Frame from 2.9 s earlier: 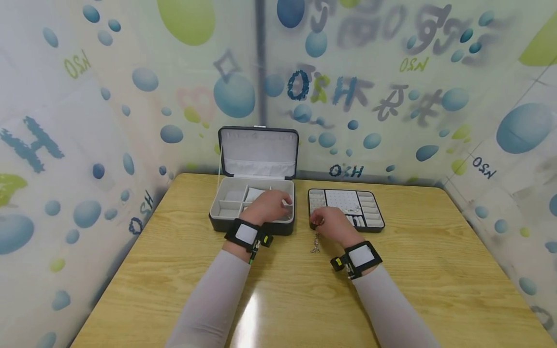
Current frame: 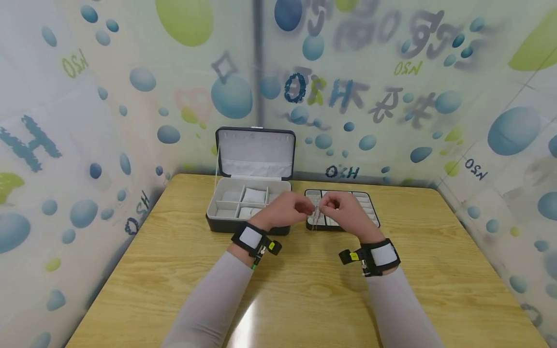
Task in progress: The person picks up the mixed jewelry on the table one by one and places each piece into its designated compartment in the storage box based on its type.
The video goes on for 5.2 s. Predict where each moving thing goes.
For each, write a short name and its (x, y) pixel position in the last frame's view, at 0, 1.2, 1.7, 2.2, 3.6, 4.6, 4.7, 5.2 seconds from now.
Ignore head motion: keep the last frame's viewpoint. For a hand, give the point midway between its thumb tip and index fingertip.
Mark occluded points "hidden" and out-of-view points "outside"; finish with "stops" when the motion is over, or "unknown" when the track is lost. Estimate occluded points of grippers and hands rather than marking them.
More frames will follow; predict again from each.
thin silver necklace: (315, 215) (324, 205) (324, 203) (323, 196) (297, 200) (275, 191) stops
left hand: (307, 213) (315, 214) (316, 217) (305, 206) (285, 179) (272, 180) stops
right hand: (316, 209) (323, 194) (325, 193) (332, 189) (301, 208) (284, 187) (286, 180) (284, 173)

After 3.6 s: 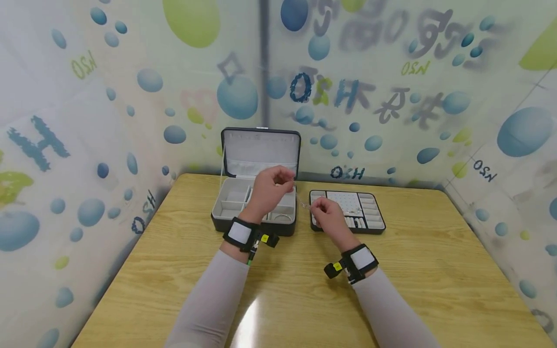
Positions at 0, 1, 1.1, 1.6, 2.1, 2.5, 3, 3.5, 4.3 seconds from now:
thin silver necklace: (302, 201) (280, 192) (280, 188) (281, 192) (281, 193) (281, 194) (280, 195) (281, 197) (277, 193)
left hand: (290, 180) (277, 181) stops
right hand: (306, 209) (289, 187) (290, 180) (288, 173) stops

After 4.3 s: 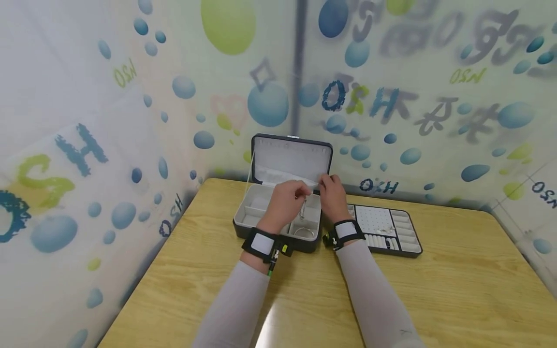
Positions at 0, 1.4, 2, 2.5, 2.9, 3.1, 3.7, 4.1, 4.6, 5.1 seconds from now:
thin silver necklace: (304, 205) (306, 167) (310, 166) hidden hidden hidden (307, 165) stops
left hand: (303, 194) (303, 152) (307, 147) (310, 148) (310, 149) (310, 149) (296, 169) (279, 184) (285, 195) (304, 205)
right hand: (316, 184) (312, 185) (312, 186) (313, 185) (313, 184) (313, 184) (312, 185) (311, 185) (314, 186) (337, 194)

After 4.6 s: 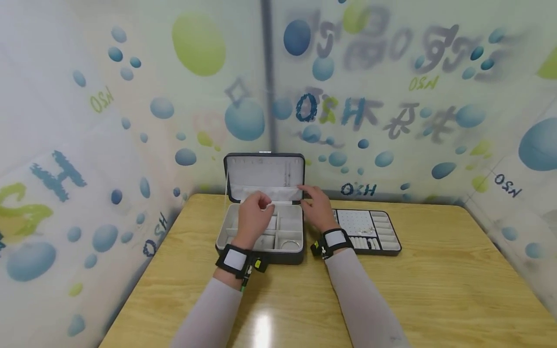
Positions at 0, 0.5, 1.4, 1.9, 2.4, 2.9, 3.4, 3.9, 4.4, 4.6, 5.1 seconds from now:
left hand: (267, 204) (286, 212) (336, 220) (327, 221) (323, 230) (322, 232) (322, 231) (324, 227) (324, 223) (324, 221) (314, 225)
right hand: (295, 193) (317, 200) (385, 209) (393, 218) (388, 229) (389, 231) (393, 231) (398, 228) (398, 226) (397, 226) (386, 224)

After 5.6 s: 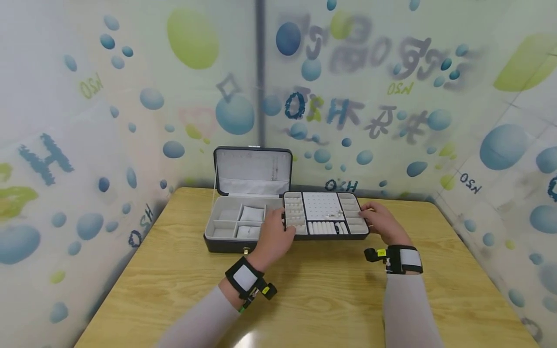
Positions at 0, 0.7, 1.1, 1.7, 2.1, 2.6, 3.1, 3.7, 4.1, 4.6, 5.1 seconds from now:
black jewelry tray with white compartments: (324, 215) (307, 208) (300, 204) (288, 203) (281, 204) (273, 205) (266, 207) (257, 209) (254, 210) (252, 212) (250, 213)
left hand: (283, 217) (264, 209) (256, 204) (242, 200) (237, 200) (229, 201) (222, 202) (214, 202) (211, 202) (209, 206) (206, 211)
right hand: (354, 211) (339, 204) (333, 200) (321, 201) (315, 203) (306, 206) (298, 209) (289, 214) (284, 217) stops

